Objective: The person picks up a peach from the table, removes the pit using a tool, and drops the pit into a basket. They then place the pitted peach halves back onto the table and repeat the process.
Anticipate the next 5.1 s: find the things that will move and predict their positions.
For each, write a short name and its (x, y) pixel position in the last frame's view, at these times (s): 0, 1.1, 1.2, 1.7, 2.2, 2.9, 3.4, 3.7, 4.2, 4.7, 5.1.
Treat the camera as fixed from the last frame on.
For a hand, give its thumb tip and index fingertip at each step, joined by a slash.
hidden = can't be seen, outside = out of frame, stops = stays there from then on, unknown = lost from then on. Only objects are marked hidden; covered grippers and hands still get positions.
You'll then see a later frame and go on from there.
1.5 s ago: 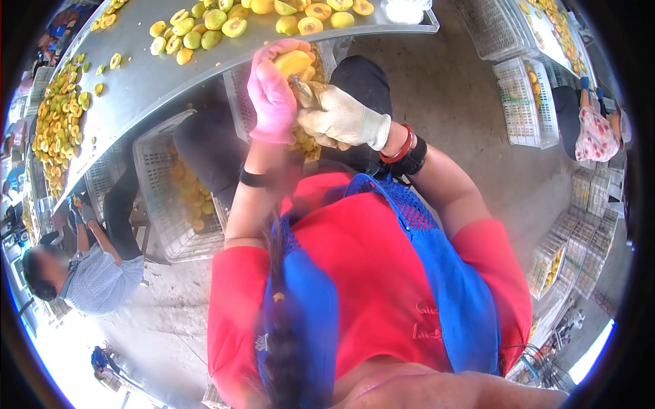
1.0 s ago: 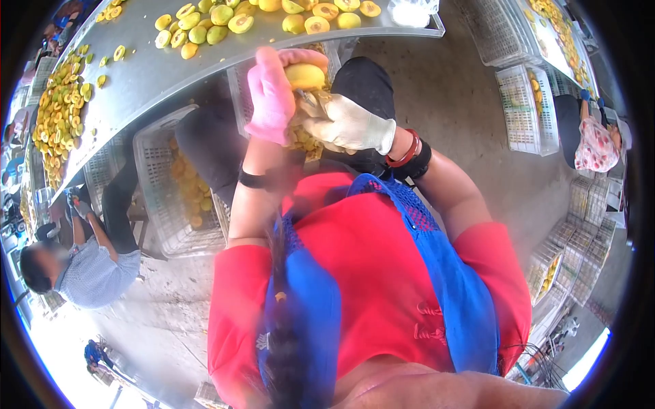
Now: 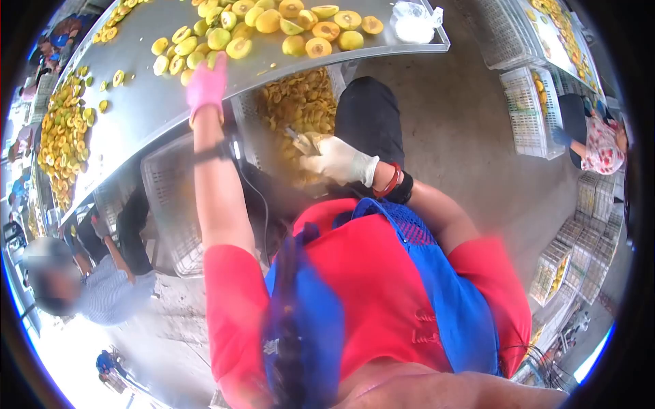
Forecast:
metal pitting tool: (298, 139) (313, 115) (314, 117) (309, 126) (307, 130) (297, 144) (300, 155) (299, 172) (286, 177) (311, 135) (324, 125)
yellow-green peach half: (238, 47) (296, 101) (297, 105) (299, 114) (297, 117) (287, 134) (293, 145) (298, 159) (188, 176) hidden hidden
left hand: (222, 56)/(208, 68) (271, 86)/(291, 76) (278, 94)/(291, 79) (283, 116)/(284, 85) (279, 120)/(287, 87) (236, 117)/(286, 102) (255, 117)/(299, 128) (282, 134)/(307, 130) (167, 163)/(182, 150) (298, 50)/(274, 39) (328, 46)/(307, 38)
right hand: (300, 158)/(300, 153) (309, 139)/(316, 122) (312, 146)/(316, 133) (309, 155)/(307, 142) (312, 162)/(309, 158) (308, 180)/(302, 170) (293, 170)/(291, 161) (299, 191)/(305, 196) (291, 199)/(299, 200) (311, 155)/(315, 155) (327, 147)/(328, 148)

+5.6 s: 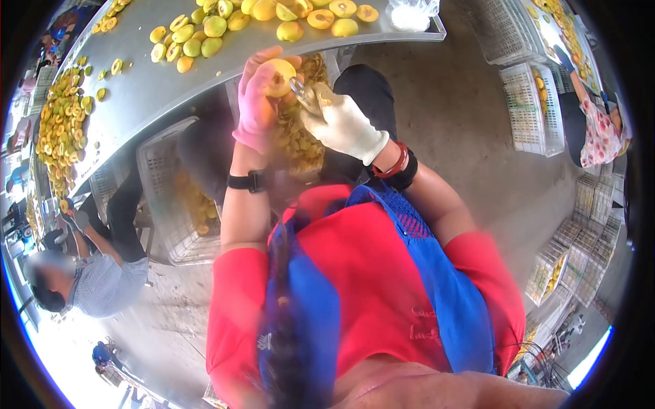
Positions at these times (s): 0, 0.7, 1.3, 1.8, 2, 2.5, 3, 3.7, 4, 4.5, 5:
metal pitting tool: (303, 94) (291, 111) (295, 134) (299, 158) (301, 168) (293, 161) (269, 147) (280, 132) (283, 119) (290, 120) (295, 101)
orange-yellow peach half: (276, 78) (274, 106) (284, 124) (292, 140) (295, 146) (293, 139) (251, 129) hidden hidden hidden hidden
golden peach half: hidden hidden hidden hidden hidden hidden hidden hidden hidden (255, 50) (269, 40)
left hand: (265, 62)/(281, 52) (222, 96)/(287, 87) (203, 128)/(243, 123) (235, 114)/(281, 130) (262, 117)/(310, 134) (282, 123)/(300, 132) (193, 113)/(259, 108) (143, 132)/(135, 140) (218, 36)/(199, 21) (246, 33)/(235, 35) (210, 35)/(252, 32)
right hand: (303, 117)/(311, 105) (300, 135)/(293, 114) (277, 154)/(275, 149) (294, 164)/(297, 163) (298, 194)/(297, 183) (290, 182)/(281, 179) (274, 169)/(270, 165) (288, 148)/(290, 136) (288, 134)/(294, 124) (293, 135)/(299, 126) (292, 122)/(301, 110)

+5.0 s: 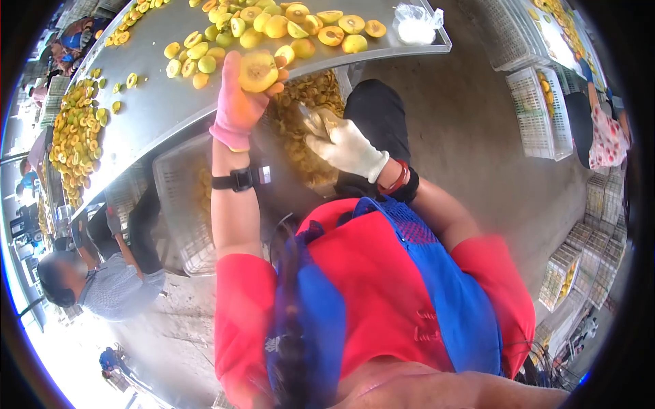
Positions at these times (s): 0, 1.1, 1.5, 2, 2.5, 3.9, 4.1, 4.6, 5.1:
metal pitting tool: (311, 119) (312, 122) (310, 128) (304, 140) (300, 149) (308, 112) (312, 115) (309, 122) (307, 131)
green-skinned peach half: (257, 71) (299, 101) (293, 112) (296, 119) hidden hidden hidden hidden hidden
golden peach half: (285, 55) (285, 55) (285, 55) (285, 55) (285, 55) (289, 101) (292, 101) (292, 100) (293, 110)
left hand: (228, 55)/(267, 51) (281, 99)/(295, 83) (246, 100)/(305, 85) (262, 95)/(308, 100) (163, 146)/(169, 143) (251, 86)/(295, 74) (260, 97)/(295, 80) (268, 101)/(294, 86) (261, 98)/(299, 94)
right hand: (309, 139)/(316, 127) (310, 148)/(305, 131) (309, 150)/(303, 144) (304, 157)/(298, 152) (306, 172)/(307, 170) (310, 133)/(320, 118) (310, 136)/(309, 117) (307, 146)/(305, 123) (307, 159)/(298, 141)

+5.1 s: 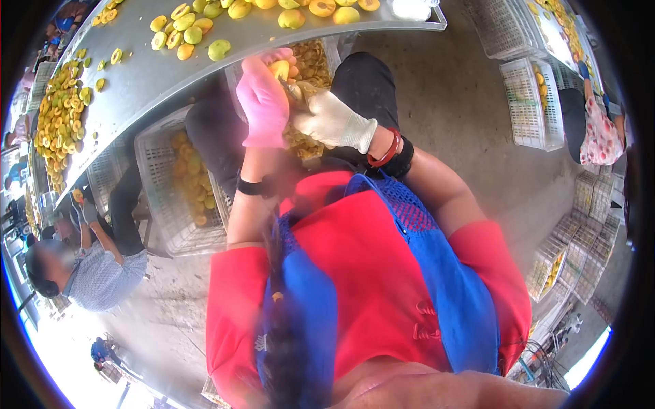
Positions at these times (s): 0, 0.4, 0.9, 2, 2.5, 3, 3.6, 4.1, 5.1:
metal pitting tool: (293, 94) (297, 98) (291, 105) (287, 106) (293, 98) (293, 71) (297, 81) (289, 94) (279, 125)
green peach half: (218, 49) (218, 49) (218, 49) (218, 49) (223, 31) (264, 46) (288, 54) (281, 71) (248, 88)
left hand: (245, 55)/(286, 56) (260, 51)/(292, 51) (237, 55)/(293, 73) (158, 91)/(148, 101) (235, 33)/(214, 32) (232, 38)/(257, 34) (258, 56)/(277, 40) (228, 51)/(284, 56) (200, 72)/(255, 68)
right hand: (292, 123)/(283, 105) (291, 118)/(284, 97) (285, 121)/(281, 116) (289, 127)/(289, 127) (294, 119)/(299, 115) (290, 99)/(297, 96) (294, 109)/(287, 102) (290, 122)/(278, 108) (284, 152)/(287, 148)

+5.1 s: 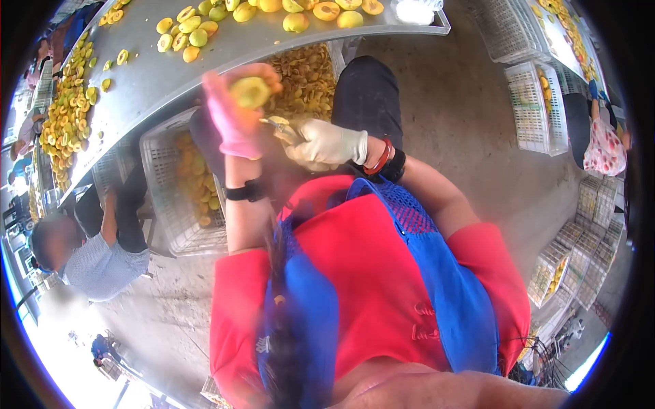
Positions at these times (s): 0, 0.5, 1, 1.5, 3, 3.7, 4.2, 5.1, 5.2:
metal pitting tool: (281, 129) (293, 97) outside outside (289, 74) (291, 91) (290, 103) (279, 129) (276, 142)
orange peach half: (295, 22) (295, 22) (295, 22) (305, 15) (259, 64) (267, 69) (274, 80) (268, 108) (240, 108)
left hand: (204, 76)/(258, 72) (155, 131)/(153, 132) (307, 18)/(293, 9) (315, 21)/(296, 13) (237, 52)/(253, 42) (236, 61)/(273, 53) (223, 63)/(282, 65) (244, 78)/(281, 93) (203, 87)/(250, 90)
right hand: (287, 155)/(289, 151) (297, 114)/(302, 104) (373, 1)/outside (314, 9)/outside (289, 95)/(297, 81) (288, 113)/(287, 95) (290, 125)/(285, 110) (281, 152)/(286, 151) (280, 156)/(280, 155)

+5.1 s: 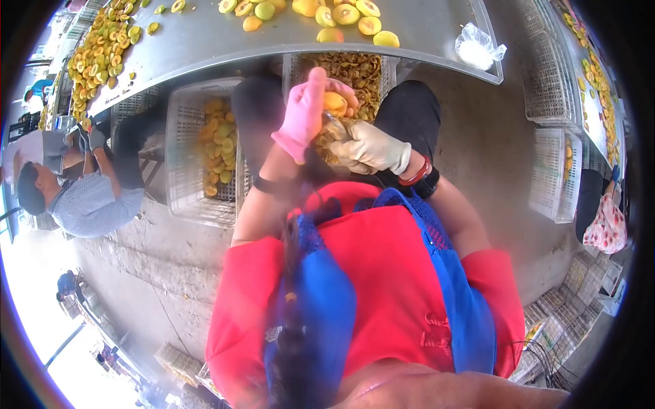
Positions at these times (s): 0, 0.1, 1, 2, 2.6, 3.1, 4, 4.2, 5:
metal pitting tool: (334, 127) (324, 138) (354, 111) (367, 101) (352, 91) (348, 98) (334, 127) (335, 126) (361, 98)
orange peach half: (334, 103) (303, 94) hidden hidden hidden hidden hidden hidden hidden
bright yellow peach half: hidden hidden hidden (322, 25) (344, 71) (345, 75) (234, 83) hidden hidden
left hand: (319, 67)/(347, 93) (273, 60)/(317, 79) (346, 39)/(328, 43) (306, 10)/(330, 13) (316, 47)/(352, 57) (303, 44)/(359, 59) (205, 62)/(230, 64) (215, 61)/(206, 65) (339, 32)/(331, 20)
right hand: (329, 150)/(334, 150) (324, 152)/(324, 151) (347, 124)/(349, 125) (360, 114)/(361, 112) (350, 108)/(362, 96) (343, 118)/(352, 97) (334, 147)/(334, 139) (336, 144)/(337, 140) (357, 114)/(365, 104)

